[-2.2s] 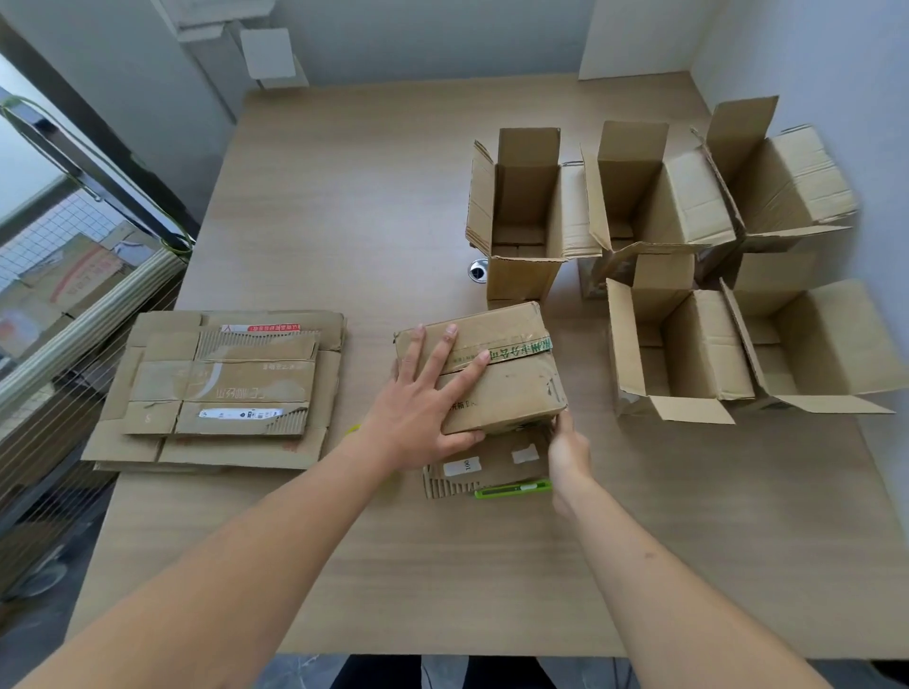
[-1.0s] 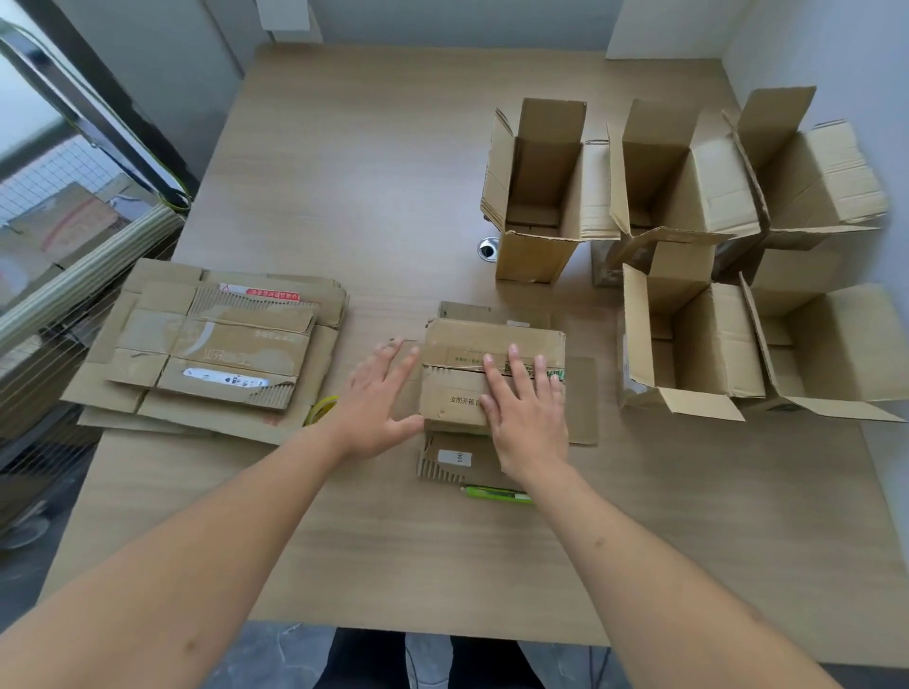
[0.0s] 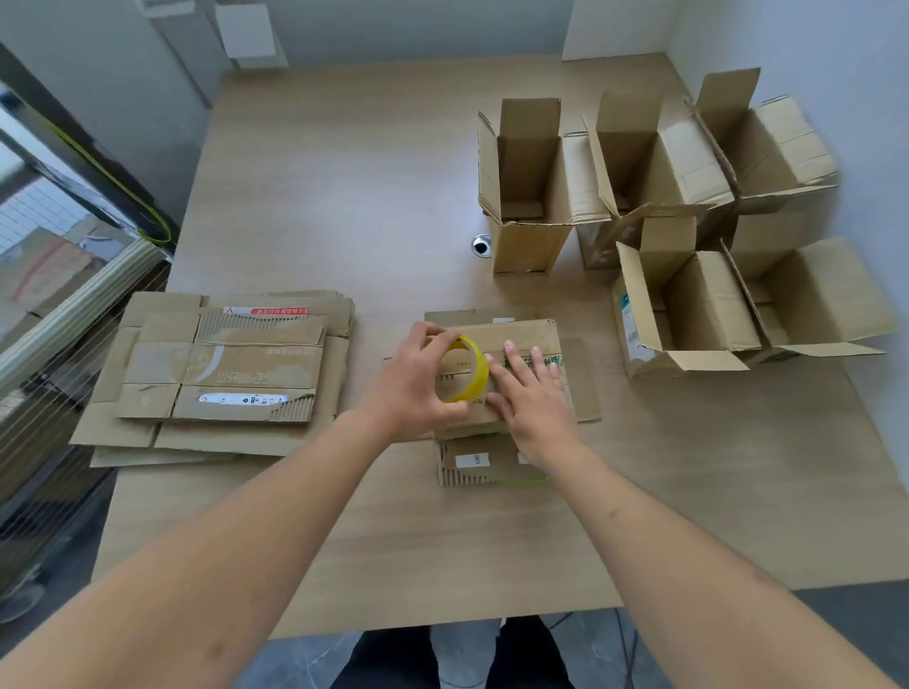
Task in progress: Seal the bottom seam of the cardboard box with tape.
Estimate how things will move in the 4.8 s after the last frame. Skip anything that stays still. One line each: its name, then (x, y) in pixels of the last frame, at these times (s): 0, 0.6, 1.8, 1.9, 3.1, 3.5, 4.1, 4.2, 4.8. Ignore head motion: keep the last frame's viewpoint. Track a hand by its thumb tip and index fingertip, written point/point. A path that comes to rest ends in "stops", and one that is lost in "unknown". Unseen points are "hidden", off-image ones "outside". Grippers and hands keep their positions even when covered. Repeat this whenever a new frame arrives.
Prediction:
yellow roll of clear tape: (460, 368) (510, 363) (504, 369) (503, 370) (573, 341) (602, 318) (640, 304) (640, 303) (619, 301)
left hand: (470, 405)/(458, 337) (492, 395)/(462, 337) (493, 408)/(471, 337) (492, 408)/(470, 338) (498, 380)/(503, 353) (513, 327)/(517, 282) (564, 329)/(549, 271) (562, 328)/(550, 271) (556, 328)/(549, 272)
right hand: (489, 390)/(490, 354) (502, 381)/(490, 353) (505, 370)/(499, 364) (506, 370)/(501, 367) (537, 344)/(545, 359) (546, 341)/(557, 348) (581, 343)/(586, 350) (569, 349)/(575, 355) (559, 334)/(554, 369)

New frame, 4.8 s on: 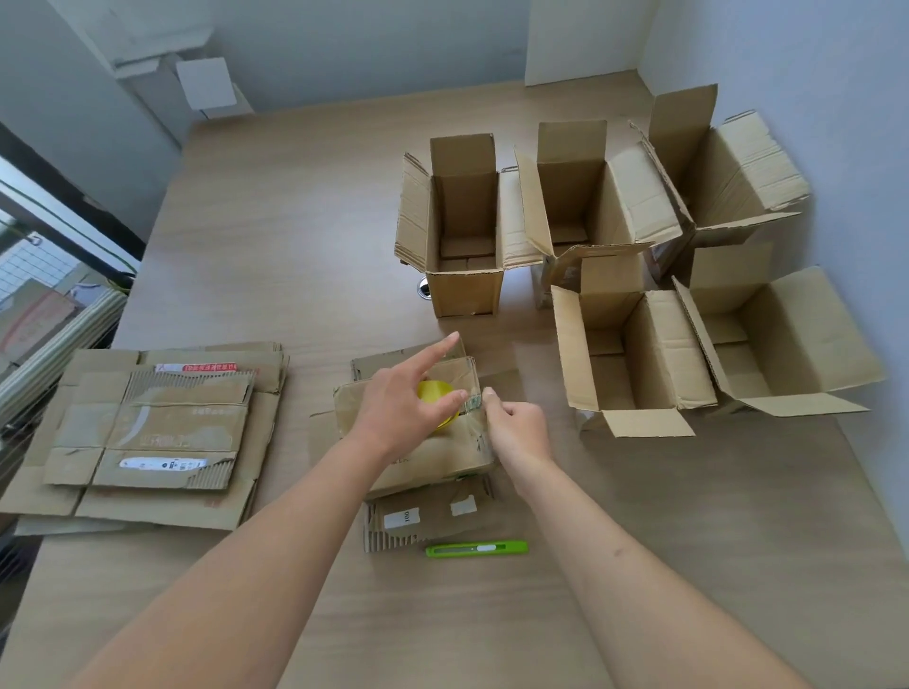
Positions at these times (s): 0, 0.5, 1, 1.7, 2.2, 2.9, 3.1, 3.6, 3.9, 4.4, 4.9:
cardboard box with green print: (415, 438) (418, 438) (405, 440) (399, 440) (374, 441) (364, 441) (366, 445) (328, 499) stops
yellow roll of clear tape: (433, 403) (401, 418) (296, 449) (297, 460) (322, 462) (319, 475) (317, 481) (314, 489) (319, 494) (308, 518) (306, 507)
green utility knife: (476, 548) (476, 548) (476, 548) (476, 548) (476, 548) (476, 548) (476, 548) (476, 548) (476, 548) (429, 559) (352, 517)
left hand: (468, 390)/(458, 327) (412, 390)/(434, 337) (331, 419)/(346, 366) (322, 439)/(329, 384) (344, 442)/(341, 391) (337, 458)/(332, 402) (334, 462)/(335, 425) (321, 464)/(320, 469) (324, 469)/(322, 473) (316, 482)/(317, 484) (310, 491)/(309, 494)
right hand: (485, 391)/(477, 431) (486, 398)/(483, 403) (480, 400)/(484, 401) (475, 402)/(482, 402) (369, 436)/(425, 403) (356, 441)/(443, 411) (356, 441)/(443, 412) (425, 455)/(424, 429) (471, 547)/(471, 522) (444, 573)/(450, 568) (353, 525)/(376, 517)

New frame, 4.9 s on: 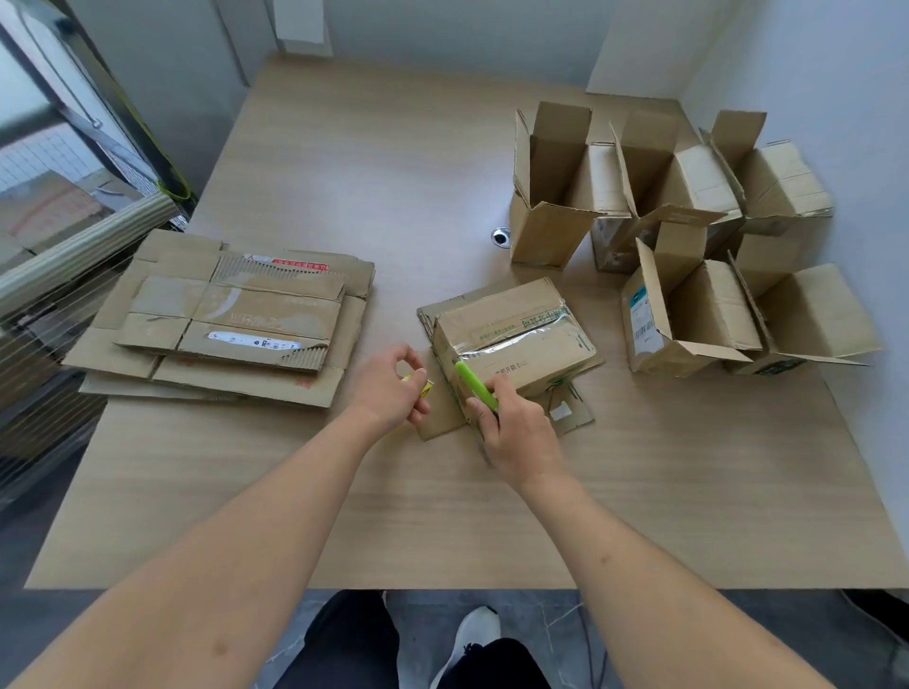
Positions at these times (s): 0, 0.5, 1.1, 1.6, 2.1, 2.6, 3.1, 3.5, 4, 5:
cardboard box with green print: (511, 348) (511, 348) (511, 348) (511, 348) (511, 348) (482, 312) (487, 316) (489, 330) (482, 333) (483, 335)
yellow roll of clear tape: (415, 386) (411, 388) (396, 374) (407, 375) (417, 381) (409, 381) (395, 366) (382, 354) (403, 372) (413, 396)
green utility knife: (477, 386) (453, 382) (453, 386) (462, 451) (481, 477) stops
left hand: (421, 372)/(418, 375) (415, 371)/(414, 374) (411, 365)/(411, 371) (412, 361)/(413, 365) (421, 367)/(421, 371) (417, 371)/(414, 372) (401, 371)/(396, 373) (406, 321)/(408, 322) (424, 346)/(420, 349) (460, 380)/(468, 334)
right hand: (473, 397)/(486, 397) (461, 386)/(472, 410) (460, 387)/(474, 401) (467, 452)/(476, 450) (468, 433)/(481, 436) (439, 358)/(451, 332) (445, 378)/(457, 350) (468, 374)/(461, 354) (481, 372)/(465, 358) (547, 371)/(543, 376)

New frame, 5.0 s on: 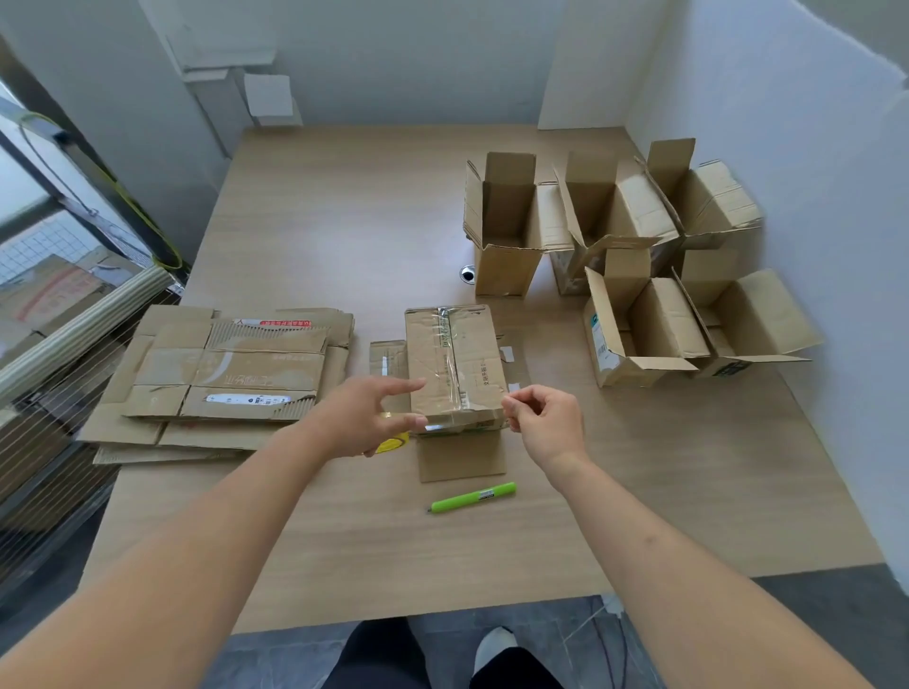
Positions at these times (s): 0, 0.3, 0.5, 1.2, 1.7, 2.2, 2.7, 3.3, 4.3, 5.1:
yellow roll of clear tape: (389, 439) (391, 420) (391, 419) (393, 409) (395, 408) (401, 410) (386, 416) (383, 416) (377, 421) (375, 417)
green utility knife: (473, 497) (473, 497) (473, 497) (473, 497) (473, 497) (473, 497) (473, 497) (473, 497) (420, 439) (426, 458)
left hand: (428, 420)/(434, 377) (415, 411)/(429, 379) (413, 413)/(427, 380) (415, 412)/(426, 386) (416, 412)/(428, 386) (422, 413)/(433, 386) (402, 418)/(416, 379) (405, 413)/(396, 417) (393, 414)/(390, 422) (390, 413)/(388, 419)
right hand: (510, 401)/(506, 406) (519, 401)/(516, 406) (517, 404)/(512, 405) (518, 407)/(524, 404) (500, 407)/(503, 403) (477, 413)/(461, 402) (462, 410)/(456, 420) (441, 427)/(452, 429) (413, 444)/(427, 445) (423, 462)/(439, 459)

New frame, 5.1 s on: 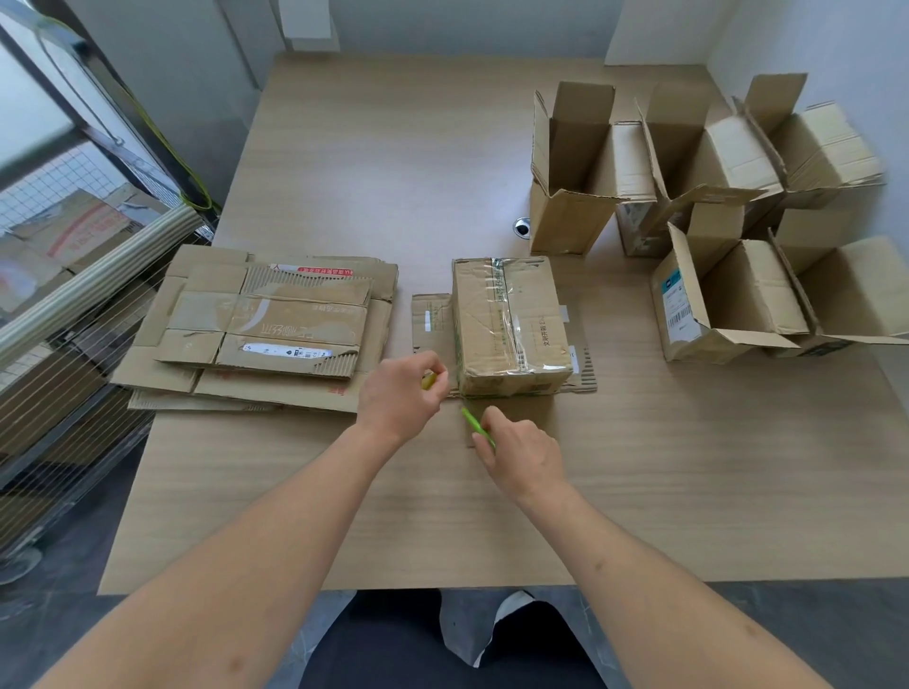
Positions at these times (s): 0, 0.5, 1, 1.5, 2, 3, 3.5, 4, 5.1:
cardboard box with green print: (508, 331) (508, 331) (506, 321) (500, 318) (533, 345) (494, 319) (486, 326) stops
yellow roll of clear tape: (426, 379) (411, 384) (403, 365) (410, 338) (434, 360) (401, 356) (429, 369) (466, 392) (441, 376)
green utility knife: (477, 426) (487, 467) stops
left hand: (443, 375)/(441, 382) (432, 378)/(429, 388) (425, 359)/(423, 368) (426, 330)/(424, 338) (448, 349)/(448, 357) (412, 342)/(413, 348) (443, 358)/(443, 364) (471, 388)/(488, 378) (459, 368)/(477, 334)
right hand: (476, 431)/(493, 428) (473, 450)/(483, 432) (465, 379)/(476, 367) (506, 377)/(491, 332) (580, 400)/(562, 363) (483, 379)/(467, 330) (497, 370)/(480, 351) (489, 373)/(493, 377) (574, 365)/(568, 369)

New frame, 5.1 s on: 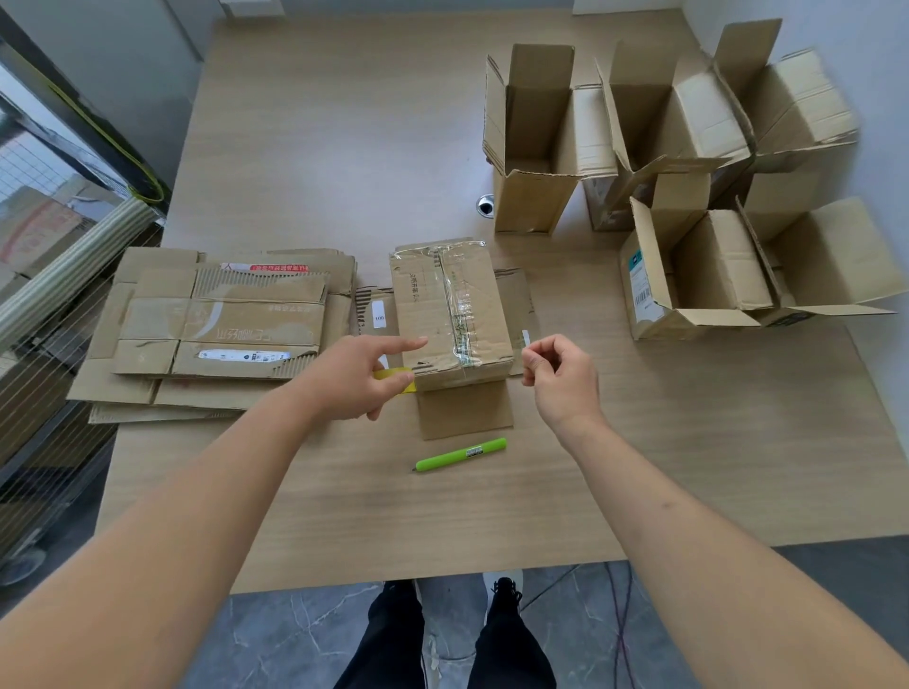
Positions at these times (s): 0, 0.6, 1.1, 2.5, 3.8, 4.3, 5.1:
cardboard box with green print: (452, 320) (452, 320) (452, 320) (476, 312) (479, 320) stops
yellow roll of clear tape: (393, 379) (390, 369) (391, 371) (426, 383) (408, 390) (405, 380) (401, 381)
green utility knife: (460, 455) (460, 455) (460, 455) (460, 455) (475, 441) (457, 399) (457, 415)
left hand: (411, 370)/(430, 332) (412, 362)/(428, 333) (412, 372)/(427, 336) (439, 395)/(451, 339) (417, 374)/(415, 381) stops
right hand: (532, 356)/(525, 361) (531, 354)/(526, 357) (524, 360)/(521, 363) (498, 373)/(498, 375) (480, 453)/(485, 446) (459, 417)/(472, 419) (459, 429)/(471, 422)

